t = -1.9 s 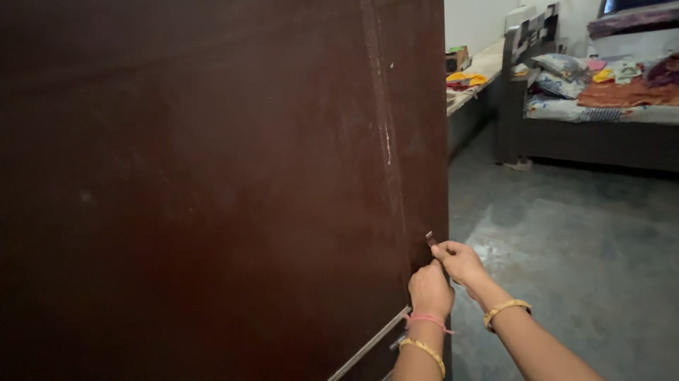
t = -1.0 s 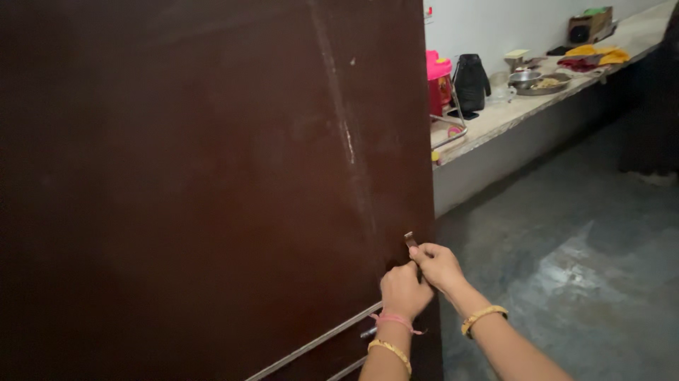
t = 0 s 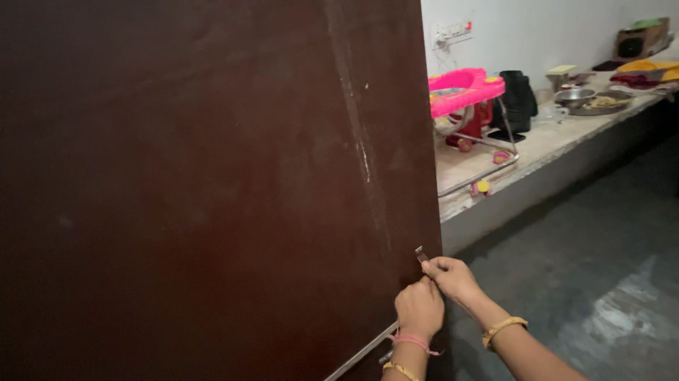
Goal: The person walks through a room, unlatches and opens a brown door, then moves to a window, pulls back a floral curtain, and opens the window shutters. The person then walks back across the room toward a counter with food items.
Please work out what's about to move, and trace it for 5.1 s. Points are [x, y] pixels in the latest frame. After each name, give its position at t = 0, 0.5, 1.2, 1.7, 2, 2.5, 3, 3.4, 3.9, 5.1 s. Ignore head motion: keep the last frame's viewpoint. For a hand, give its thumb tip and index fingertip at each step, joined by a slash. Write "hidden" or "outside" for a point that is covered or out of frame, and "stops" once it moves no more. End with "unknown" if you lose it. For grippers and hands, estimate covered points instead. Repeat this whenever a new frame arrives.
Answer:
dark brown door: [221, 199] [213, 214] [214, 224] [213, 223] [225, 218] [210, 210] [247, 171] [275, 156] [275, 156] hidden
left hand: [434, 281]/[433, 288] [429, 274]/[427, 282] [419, 273]/[420, 276] [422, 263]/[422, 269] [415, 256]/[415, 263] [417, 260]/[417, 263] [430, 274]/[420, 274] [514, 283]/[508, 280] outside outside
right hand: [425, 263]/[425, 273] [417, 260]/[418, 270] [407, 255]/[409, 264] [410, 258]/[414, 265] [406, 255]/[411, 256] [411, 253]/[416, 257] [462, 275]/[463, 275] [523, 280]/[519, 278] outside outside

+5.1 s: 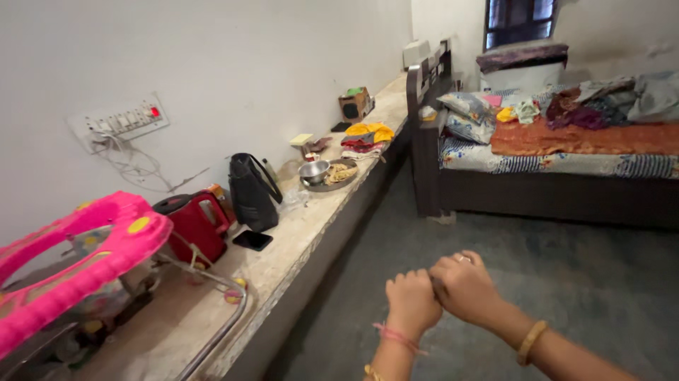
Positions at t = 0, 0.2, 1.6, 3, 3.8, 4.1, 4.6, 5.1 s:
left hand: [431, 297]/[428, 288] [444, 276]/[435, 265] outside outside outside unknown
right hand: [437, 284]/[436, 282] [447, 258]/[442, 254] outside outside outside unknown

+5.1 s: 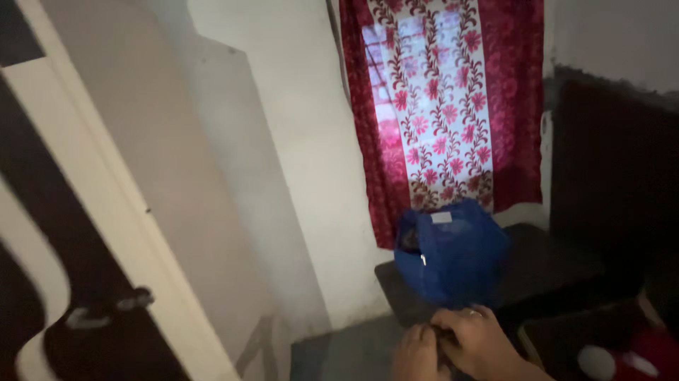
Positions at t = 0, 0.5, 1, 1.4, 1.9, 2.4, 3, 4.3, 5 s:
red and white floral curtain: [443, 108] [443, 108] [443, 108] [443, 108] [435, 100] [448, 100] [443, 84] [452, 63] [451, 54]
left hand: [440, 366]/[431, 331] [423, 279]/[414, 252] [400, 214]/[384, 194] [398, 184]/[381, 174] [386, 139]/[364, 142] [396, 135]/[384, 137] [414, 128]/[414, 125] [418, 106]/[421, 104] [434, 116]/[437, 111]
right hand: [438, 339]/[432, 325] [416, 251]/[409, 234] [405, 200]/[405, 188] [416, 184]/[417, 173] [426, 157]/[431, 150] [419, 148]/[423, 139] [418, 139]/[421, 133] [436, 119]/[439, 118] [433, 103]/[432, 107]

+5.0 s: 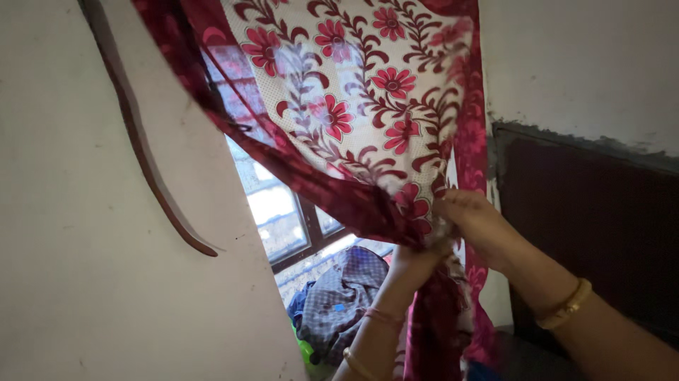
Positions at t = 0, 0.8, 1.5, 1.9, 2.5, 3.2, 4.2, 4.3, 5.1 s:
red and white floral curtain: [366, 132] [379, 128] [373, 121] [372, 121] [379, 127] [400, 170] [358, 66] [357, 62] [306, 44]
left hand: [450, 238]/[443, 224] [469, 219]/[456, 209] [448, 219]/[449, 215] [469, 211]/[462, 203] [450, 225]/[451, 221] [456, 230]/[450, 224] [391, 100]/[374, 113] [387, 83]/[375, 132] outside
right hand: [436, 205]/[434, 215] [469, 231]/[457, 227] [511, 206]/[520, 206] [490, 223]/[466, 232] [461, 279]/[461, 243] [447, 261]/[442, 259] [487, 159]/[485, 156] [482, 130]/[482, 131] [444, 35]/[446, 29]

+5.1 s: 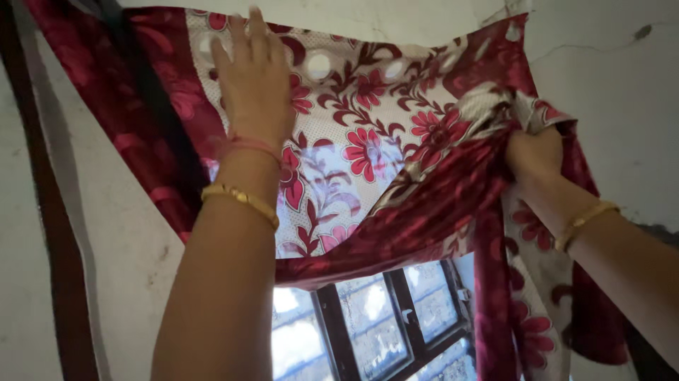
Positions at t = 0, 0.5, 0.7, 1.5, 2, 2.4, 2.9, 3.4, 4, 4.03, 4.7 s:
red and white floral curtain: [339, 153] [319, 144] [298, 145] [302, 133] [296, 130] [287, 125] [303, 135] [304, 140] [288, 130] [287, 132] [276, 203]
left hand: [281, 88]/[270, 26] [250, 84]/[248, 82] [254, 96]/[251, 89] [265, 97]/[260, 80] [282, 103]/[279, 96] [258, 101]/[258, 104] [259, 115]/[260, 109] [270, 98]/[278, 55] [254, 194]/[235, 163] [257, 203]/[237, 171] [289, 353]/[303, 323]
right hand: [521, 135]/[521, 127] [310, 69]/[315, 74] [257, 59]/[267, 72] [287, 74]/[297, 72] [272, 65]/[292, 48] [199, 32]/[211, 35] [290, 72]/[301, 80] [299, 65]/[315, 73] [334, 95]/[346, 114] [333, 99]/[346, 113] [328, 266]/[332, 252]

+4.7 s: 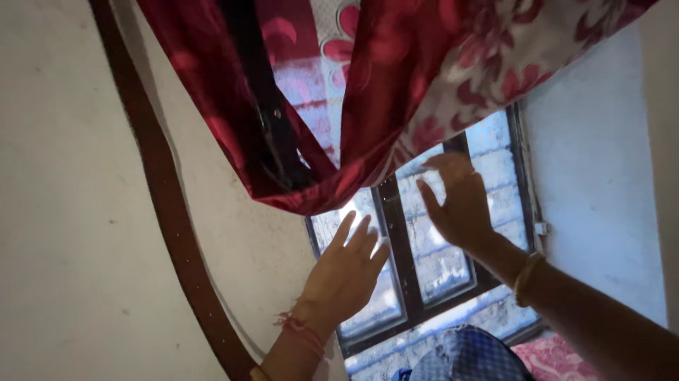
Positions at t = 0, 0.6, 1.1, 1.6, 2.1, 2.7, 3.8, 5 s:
left hand: [374, 267]/[389, 240] [359, 260]/[358, 245] [357, 263]/[359, 237] [357, 267]/[365, 226] [389, 238]/[383, 204] [354, 244]/[371, 214] [360, 241]/[376, 216] [354, 246]/[375, 216]
right hand: [419, 181]/[425, 165] [397, 207]/[403, 212] [390, 197]/[389, 207] [390, 202]/[391, 212] [390, 202]/[392, 210] [391, 199]/[392, 207] [391, 195]/[394, 209] [394, 194]/[396, 205]

